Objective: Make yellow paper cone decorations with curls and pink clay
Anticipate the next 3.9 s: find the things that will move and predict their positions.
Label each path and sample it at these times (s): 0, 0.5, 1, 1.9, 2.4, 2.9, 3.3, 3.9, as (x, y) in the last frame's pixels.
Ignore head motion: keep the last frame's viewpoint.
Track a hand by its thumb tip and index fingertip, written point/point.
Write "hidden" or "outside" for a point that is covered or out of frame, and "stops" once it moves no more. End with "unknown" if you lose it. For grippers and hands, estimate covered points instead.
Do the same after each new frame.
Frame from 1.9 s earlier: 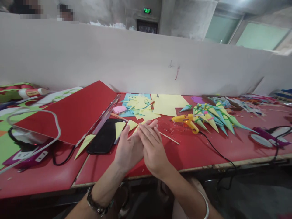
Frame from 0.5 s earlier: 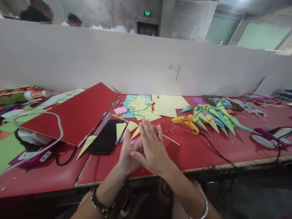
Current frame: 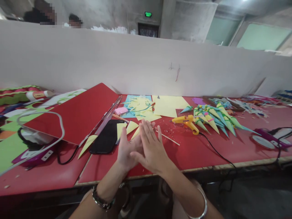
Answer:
yellow paper cone with curls: (136, 133) (136, 133) (136, 133) (136, 133) (136, 133) (140, 128) (142, 126) (150, 123)
pink clay ball: hidden hidden hidden hidden hidden (144, 143) (150, 137) (159, 128)
left hand: (126, 125)/(150, 122) (124, 125)/(149, 120) (123, 125)/(148, 118) (129, 126)/(155, 121) (123, 125)/(153, 119) (123, 122)/(148, 117) (145, 125)/(141, 120) (146, 127)/(149, 120)
right hand: (130, 154)/(139, 125) (133, 151)/(141, 124) (134, 150)/(144, 124) (137, 148)/(144, 122) (138, 145)/(141, 123) (141, 144)/(140, 141) (139, 146)/(135, 145) (160, 130)/(158, 127)

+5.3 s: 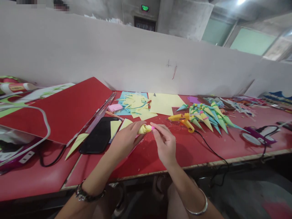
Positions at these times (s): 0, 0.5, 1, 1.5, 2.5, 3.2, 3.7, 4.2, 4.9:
yellow paper cone with curls: (144, 129) (141, 125) (132, 125) (132, 125) (132, 125) (133, 125) (134, 122) (134, 118) (146, 126)
pink clay ball: (153, 128) (149, 123) hidden hidden hidden hidden hidden (139, 108) (149, 114)
plastic bag of bright pink clay: (133, 148) (133, 148) (136, 138) (142, 133) (142, 138) (132, 139) stops
left hand: (146, 132)/(146, 125) (141, 129)/(141, 121) (138, 139)/(131, 129) (137, 138)/(146, 125) (141, 141)/(146, 128) (133, 129)/(131, 125) unknown
right hand: (155, 130)/(150, 124) (158, 128)/(154, 123) (146, 139)/(140, 132) (147, 136)/(143, 133) (159, 127)/(155, 127) (153, 129)/(152, 133) (155, 128)/(151, 127) (155, 128)/(150, 125) (157, 128)/(156, 125)

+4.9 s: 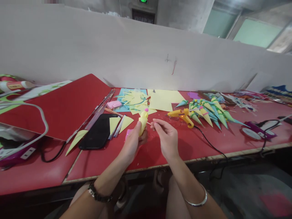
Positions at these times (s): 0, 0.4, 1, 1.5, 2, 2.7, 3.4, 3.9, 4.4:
yellow paper cone with curls: (143, 122) (145, 122) (143, 123) (138, 123) (135, 123) (138, 124) (141, 122) (143, 123) (147, 126)
pink clay ball: (146, 110) (147, 111) (145, 110) (140, 109) (136, 109) (144, 113) (143, 108) (144, 110) (149, 111)
left hand: (142, 120)/(145, 133) (143, 122)/(149, 131) (145, 123)/(150, 132) (150, 128)/(148, 132) (146, 125)/(145, 131) (150, 128)/(149, 131) (148, 124)/(150, 128) (150, 125)/(153, 135) (154, 131)/(155, 134)
right hand: (155, 124)/(154, 121) (157, 123)/(154, 122) (158, 123)/(155, 126) (151, 127)/(149, 130) (153, 126)/(151, 129) (152, 126)/(150, 130) (153, 126)/(152, 122) (156, 124)/(156, 122) (158, 123)/(158, 121)

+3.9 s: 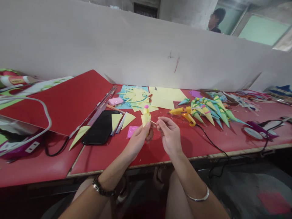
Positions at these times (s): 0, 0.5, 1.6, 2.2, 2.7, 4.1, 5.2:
yellow paper cone with curls: (146, 119) (149, 123) (152, 124) (152, 125) (152, 126) (133, 116) (134, 116)
pink clay ball: (146, 106) (152, 108) (155, 110) (155, 111) (152, 112) (135, 107) (137, 105)
plastic bag of bright pink clay: (133, 131) (133, 131) (133, 131) (133, 131) (133, 131) (141, 133) (143, 134)
left hand: (152, 122)/(155, 132) (157, 128)/(158, 131) (159, 130)/(153, 144) (158, 129)/(151, 146) (160, 129)/(156, 144) (134, 124)/(133, 122) (139, 124)/(137, 123)
right hand: (159, 121)/(159, 119) (161, 120)/(161, 118) (159, 122)/(157, 121) (157, 124)/(158, 120) (156, 123)/(157, 120) (146, 132)/(144, 129) (155, 122)/(154, 121)

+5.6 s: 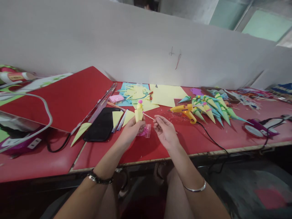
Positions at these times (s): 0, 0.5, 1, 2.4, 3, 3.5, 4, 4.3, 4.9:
yellow paper cone with curls: (139, 114) (142, 115) (144, 116) (145, 117) (147, 117) (152, 123) (151, 119) stops
pink clay ball: (140, 102) (143, 104) (144, 105) (146, 105) (147, 105) (154, 109) stops
small pink clay bead: hidden hidden hidden (148, 115) (150, 114) (157, 118) stops
left hand: (146, 123)/(144, 122) (149, 121)/(142, 128) (150, 121)/(144, 128) (150, 118)/(152, 125) (151, 115)/(154, 125) (156, 119)/(155, 135) (152, 119)/(155, 135) (153, 119)/(156, 136) (153, 120)/(155, 138)
right hand: (157, 118)/(156, 118) (156, 119)/(157, 117) (156, 119)/(156, 116) (158, 118)/(159, 116) (159, 116)/(160, 114) (165, 114)/(164, 114) (161, 119)/(160, 118) stops

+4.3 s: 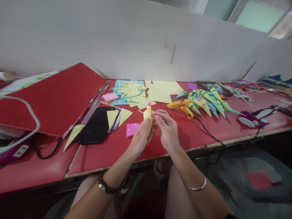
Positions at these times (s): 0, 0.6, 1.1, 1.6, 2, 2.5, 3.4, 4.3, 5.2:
yellow paper cone with curls: (148, 117) (149, 118) (150, 119) (150, 118) (135, 113) (135, 114) (138, 114) (139, 115) (145, 115)
pink clay ball: (149, 104) (151, 104) (152, 105) (152, 105) (136, 100) (135, 101) (139, 102) (140, 101) (147, 101)
plastic bag of bright pink clay: (133, 130) (133, 130) (133, 130) (133, 130) (133, 130) (144, 129) (145, 128) (146, 130) (146, 130)
small pink clay bead: (152, 116) (153, 116) (153, 117) (154, 117) (138, 109) (138, 108) (142, 110) (142, 110) (149, 112)
left hand: (149, 117)/(154, 134) (150, 118)/(153, 136) (150, 119)/(155, 135) (150, 119)/(156, 133) (136, 110)/(142, 122) (135, 110)/(141, 121) (139, 111)/(144, 122) (139, 110)/(146, 121) (147, 115)/(148, 127)
right hand: (155, 117)/(153, 115) (156, 117)/(155, 114) (156, 117)/(156, 115) (158, 116)/(155, 114) (151, 123)/(148, 117) (152, 127)/(146, 124) (148, 128)/(144, 129) (157, 114)/(156, 114) (159, 113)/(158, 112)

